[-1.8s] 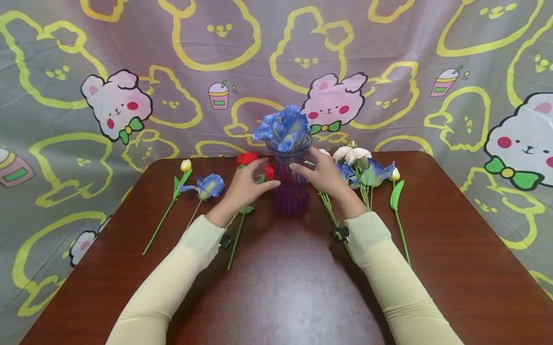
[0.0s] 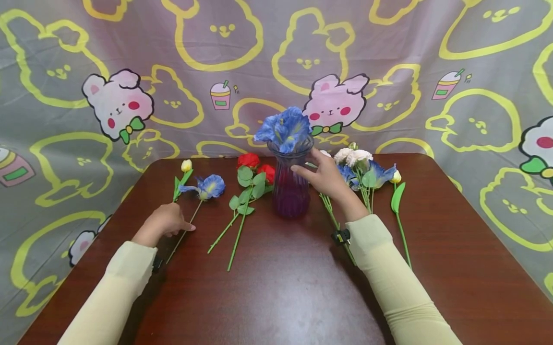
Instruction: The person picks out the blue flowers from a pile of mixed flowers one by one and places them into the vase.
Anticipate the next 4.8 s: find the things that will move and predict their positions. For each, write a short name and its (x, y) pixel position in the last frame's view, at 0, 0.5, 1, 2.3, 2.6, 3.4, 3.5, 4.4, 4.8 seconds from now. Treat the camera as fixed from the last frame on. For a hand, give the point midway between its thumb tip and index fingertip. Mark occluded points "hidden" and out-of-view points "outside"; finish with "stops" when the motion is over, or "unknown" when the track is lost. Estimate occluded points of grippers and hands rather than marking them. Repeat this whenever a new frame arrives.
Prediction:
blue iris flower: (208, 190) (208, 190) (210, 187) (209, 153) (212, 143) (244, 124) (250, 123) (312, 122) (325, 124)
left hand: (186, 231) (184, 235) (185, 234) (202, 204) (213, 194) (249, 176) (255, 175) (295, 178) (301, 180)
right hand: (294, 157) (294, 157) (294, 156) (293, 158) (294, 158) (321, 131) (321, 130) (310, 142) (320, 146)

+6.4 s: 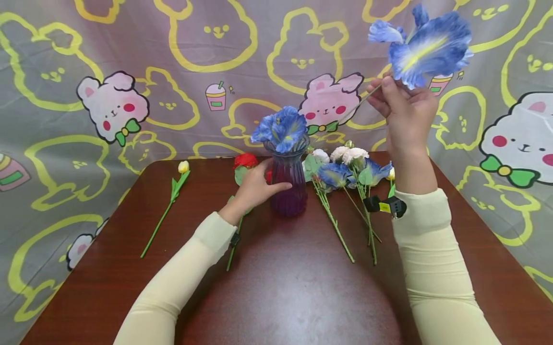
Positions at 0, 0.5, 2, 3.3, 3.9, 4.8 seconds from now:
blue iris flower: (420, 56) (401, 62) (326, 110) (314, 120) stops
right hand: (384, 75) (369, 77) (321, 122) (314, 135) (316, 139) (337, 138)

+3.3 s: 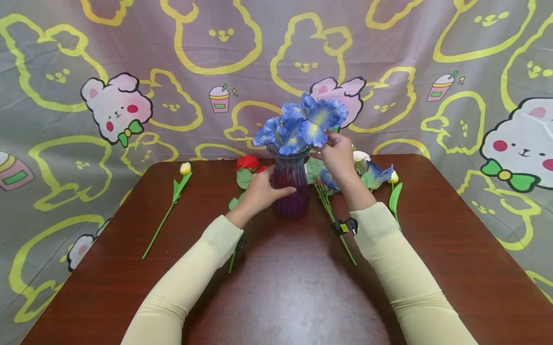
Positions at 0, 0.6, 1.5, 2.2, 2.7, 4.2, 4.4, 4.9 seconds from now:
white flower sprig: (361, 163) (361, 163) (361, 163) (361, 163) (361, 163) (351, 169) (351, 168) (354, 165)
right hand: (316, 137) (319, 141) (339, 140) (359, 164) (366, 187) (366, 213) (368, 211) (368, 208)

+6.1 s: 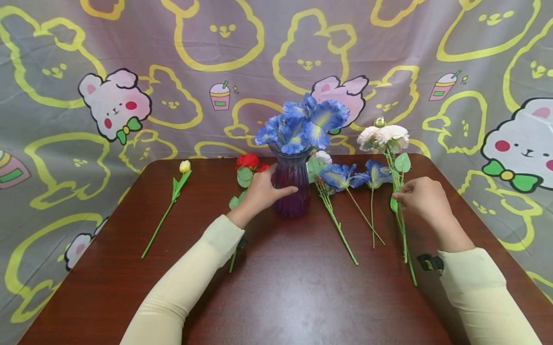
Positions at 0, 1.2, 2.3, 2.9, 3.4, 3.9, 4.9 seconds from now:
white flower sprig: (389, 155) (418, 173) (416, 182) (418, 182) stops
right hand: (396, 200) (415, 211) (410, 220) (410, 219) (404, 212) (383, 217) (370, 227)

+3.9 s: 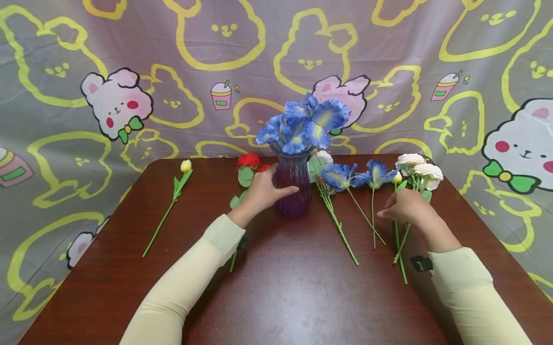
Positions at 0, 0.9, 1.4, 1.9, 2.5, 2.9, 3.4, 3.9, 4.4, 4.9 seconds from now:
blue iris flower: (341, 177) (341, 177) (341, 178) (340, 179) (350, 163) (355, 154) (362, 135) (382, 105) (381, 85) (358, 73)
right hand: (384, 217) (371, 227) unknown

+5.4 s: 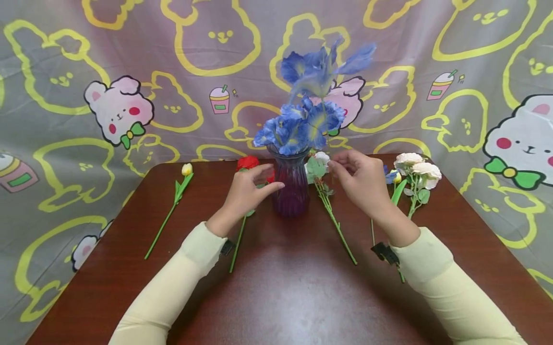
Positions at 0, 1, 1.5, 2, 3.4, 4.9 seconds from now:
blue iris flower: (321, 78) (250, 126) (241, 135) (223, 127) (177, 79) (228, 122)
left hand: (278, 176) (275, 159) (269, 157) (256, 148) (220, 96) (255, 132)
right hand: (331, 163) (293, 186) (288, 191) (296, 178) (295, 171) (294, 171)

